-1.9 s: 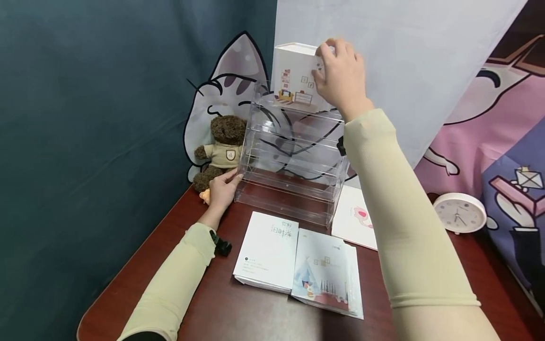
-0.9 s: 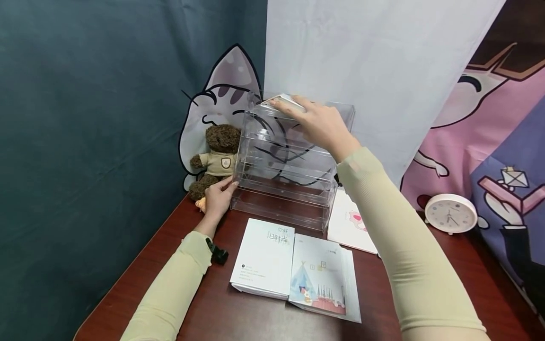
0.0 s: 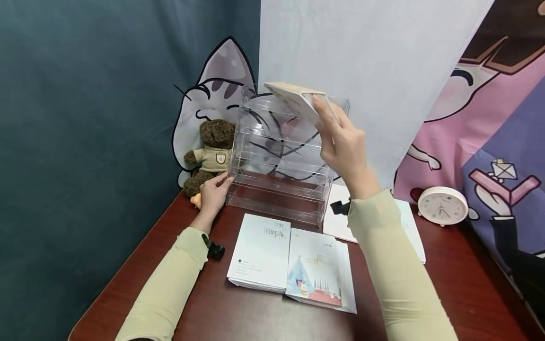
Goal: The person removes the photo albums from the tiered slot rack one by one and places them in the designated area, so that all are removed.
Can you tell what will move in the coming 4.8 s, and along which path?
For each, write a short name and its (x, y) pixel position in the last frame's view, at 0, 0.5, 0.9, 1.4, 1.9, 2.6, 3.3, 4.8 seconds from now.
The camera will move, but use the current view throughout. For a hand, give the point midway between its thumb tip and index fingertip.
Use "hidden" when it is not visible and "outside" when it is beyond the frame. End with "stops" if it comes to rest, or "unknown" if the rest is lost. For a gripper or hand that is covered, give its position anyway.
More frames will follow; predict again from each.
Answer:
photo album with yellow armchair cover: (302, 102) (316, 154) (321, 173) (337, 198) (368, 242) (379, 257) (376, 284) (374, 284)
right hand: (315, 110) (339, 164) (348, 171) (366, 187) (384, 220) (389, 232) (376, 253) (373, 251)

